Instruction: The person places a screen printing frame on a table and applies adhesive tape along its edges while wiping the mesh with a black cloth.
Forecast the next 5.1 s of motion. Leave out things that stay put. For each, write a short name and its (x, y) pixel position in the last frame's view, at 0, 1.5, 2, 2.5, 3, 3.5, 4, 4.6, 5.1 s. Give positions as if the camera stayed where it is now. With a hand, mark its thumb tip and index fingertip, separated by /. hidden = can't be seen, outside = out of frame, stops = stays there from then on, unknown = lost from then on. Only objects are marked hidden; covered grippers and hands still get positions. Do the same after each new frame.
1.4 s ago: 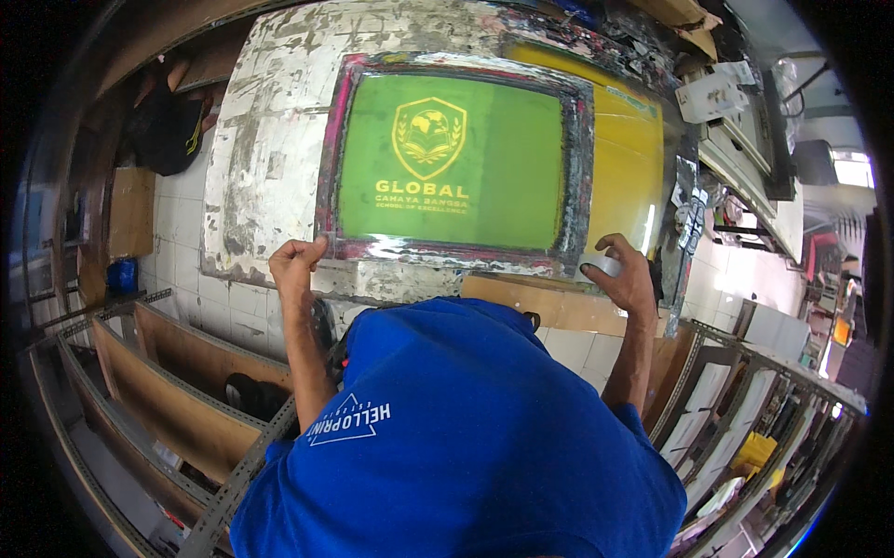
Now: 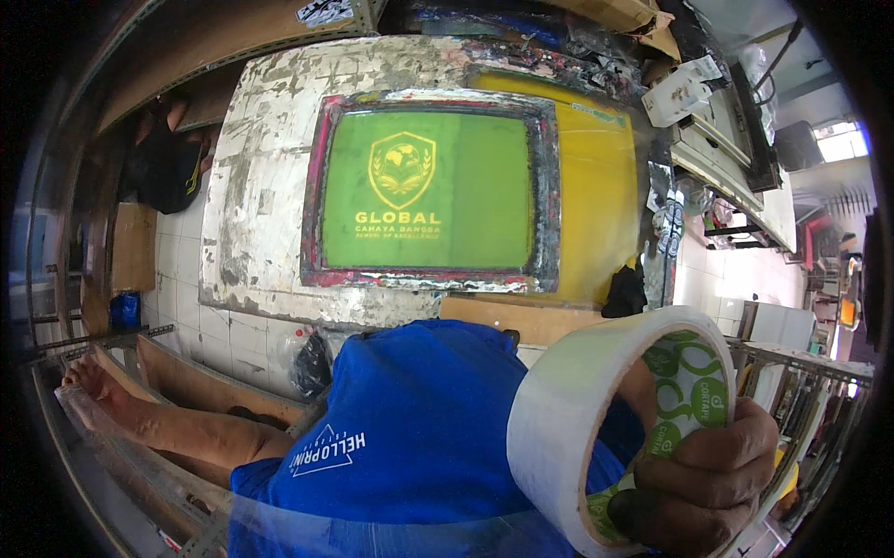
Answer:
roll of clear tape: (622, 430) (619, 259) stops
strip of clear tape: hidden (339, 510) (383, 281) (425, 274) stops
left hand: (80, 375)/(80, 368) (83, 356)/(82, 346) (208, 284)/(208, 281) (318, 263)/(312, 275) (325, 262)/(314, 267) (327, 261)/(316, 264) (329, 263)/(319, 262) (322, 263)/(317, 265) (359, 283)/(311, 240)
right hand: (599, 511)/(600, 546) (628, 406)/(625, 369) (545, 260)/(549, 255) (534, 264)/(540, 268) (532, 263)/(542, 264) (528, 264)/(539, 263) (527, 265)/(542, 259) (548, 262)/(573, 249) (623, 291)/(643, 285)

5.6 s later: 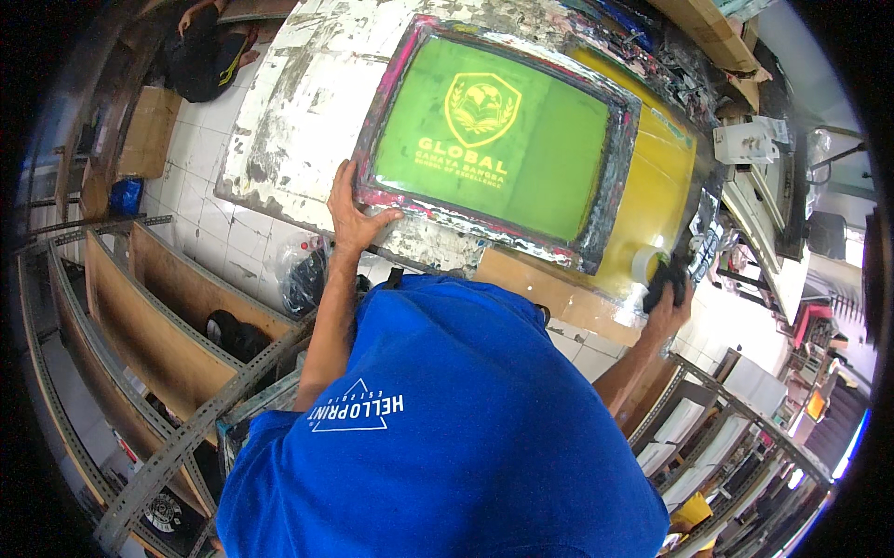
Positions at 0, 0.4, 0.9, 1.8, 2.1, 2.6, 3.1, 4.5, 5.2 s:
black cloth: (666, 282) (505, 205) (560, 224) (377, 166) (383, 168) (387, 181) (392, 180) (577, 229) (493, 209)
right hand: (663, 285)/(677, 271) (517, 213)/(516, 194) (567, 231)/(568, 216) (382, 177)/(385, 165) (402, 175)/(402, 168) (392, 178)/(375, 180) (407, 182)/(394, 177) (587, 229)/(589, 222) (508, 196)/(495, 193)

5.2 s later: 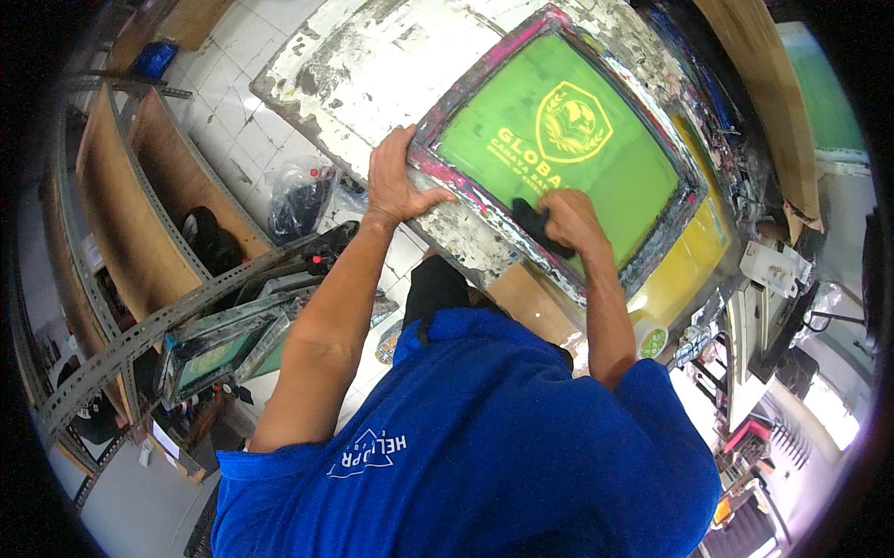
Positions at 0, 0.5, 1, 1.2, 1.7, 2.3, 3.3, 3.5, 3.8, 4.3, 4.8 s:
black cloth: (538, 226) (443, 144) (582, 273) (588, 277) (556, 246) (540, 221) (582, 265) (589, 272) (621, 302) (671, 374) (643, 378)
left hand: (456, 200)/(411, 128) (455, 200)/(411, 128) (452, 200)/(410, 128) (452, 198)/(408, 127) (454, 198)/(410, 127) (455, 201)/(411, 129) (452, 200)/(408, 128) (452, 199)/(409, 127) (449, 197)/(404, 127) (444, 186)/(404, 120) (491, 268)/(486, 244)
right hand: (554, 219)/(543, 210) (462, 145)/(452, 133) (601, 277)/(600, 268) (609, 281)/(610, 273) (580, 246)/(570, 235) (561, 245)/(552, 229) (595, 277)/(601, 270) (601, 286)/(606, 278) (631, 323)/(639, 309) (668, 379)/(676, 380) (648, 261)/(673, 263)

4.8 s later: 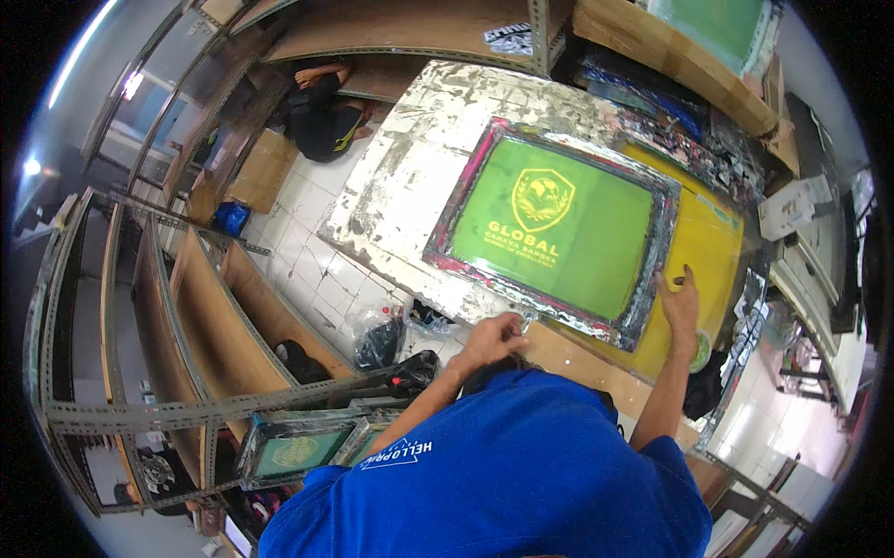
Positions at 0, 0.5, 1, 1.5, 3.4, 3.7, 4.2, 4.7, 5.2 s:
green screen printing frame: (553, 226) (554, 229) (535, 211) (517, 211) (500, 202) stops
roll of clear tape: (698, 350) (698, 350) (698, 350) (698, 350) (701, 361) (698, 335) (495, 226) (471, 236) (479, 236)
left hand: (522, 338)/(514, 321) (531, 318)/(534, 303) (462, 266)/(443, 233) (447, 265)/(417, 225) (440, 132)/(429, 126) (440, 132)/(425, 120) (468, 199)/(487, 207) (463, 231)/(462, 232) (458, 227)/(449, 229)
right hand: (659, 278)/(687, 269) (646, 269)/(662, 267) (575, 312)/(557, 312) (571, 326)/(566, 320) (681, 362)/(702, 365) (678, 341)/(700, 334) (509, 253)/(511, 225) (492, 271)/(495, 230) (512, 252)/(513, 225)

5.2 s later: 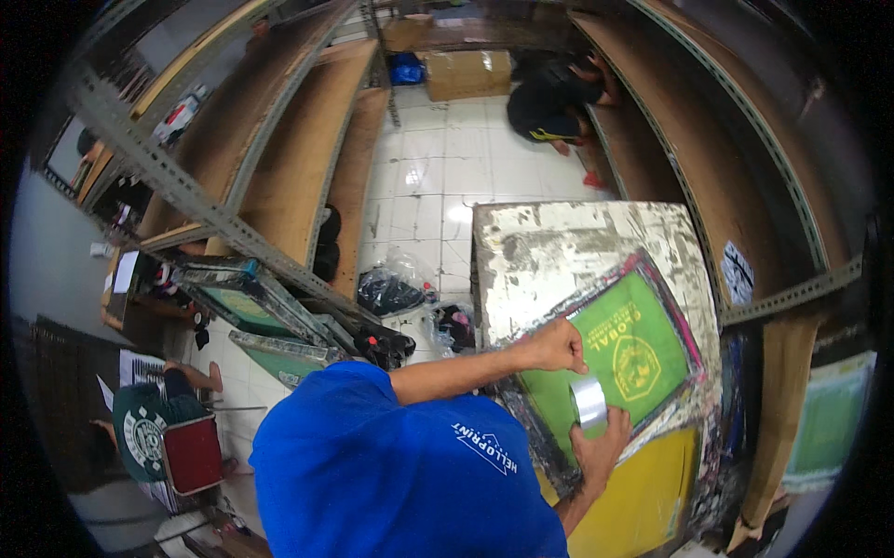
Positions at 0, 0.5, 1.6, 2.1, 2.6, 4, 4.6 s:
roll of clear tape: (588, 402) (623, 460) (677, 489) outside (707, 506) hidden (608, 527)
strip of clear tape: hidden hidden hidden hidden (335, 401) (646, 354) (667, 318)
left hand: (580, 365)/(572, 355) (561, 336)/(552, 334) (514, 226)/(514, 229) (323, 100)/(345, 89) (307, 118)/(326, 106) (572, 198)/(573, 191) (636, 266)/(642, 245)
right hand: (583, 427)/(605, 413) (610, 477)/(631, 464) (649, 495)/(661, 492) outside (678, 519)/(682, 529) (703, 447)/(716, 446) (692, 374)/(699, 377)

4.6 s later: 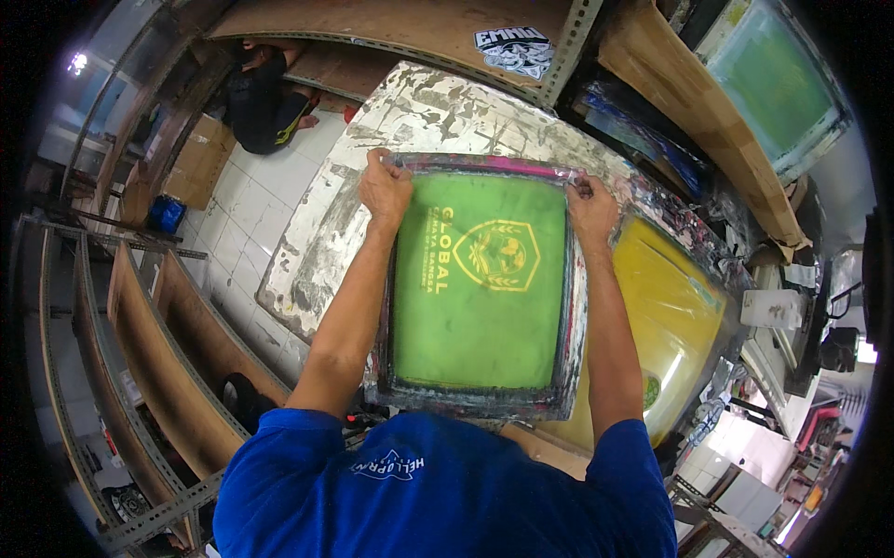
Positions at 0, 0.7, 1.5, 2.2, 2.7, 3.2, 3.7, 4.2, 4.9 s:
black cloth: (665, 456) (665, 456) (665, 456) (665, 456) (660, 461) (667, 426) (527, 212) (534, 200) (430, 203)
left hand: (404, 174)/(386, 154) (407, 177)/(390, 159) (413, 172)/(390, 157) (399, 177)/(383, 154) (396, 253)/(374, 220) (396, 253)/(371, 222) (401, 255)/(376, 222) stops
right hand: (569, 186)/(580, 180) (557, 189)/(576, 170) (553, 190)/(577, 173) (581, 245)/(598, 223) (651, 446)/(673, 443) (683, 419)/(693, 404) (514, 203)/(512, 180) (524, 196)/(532, 189) (424, 179)/(433, 172)

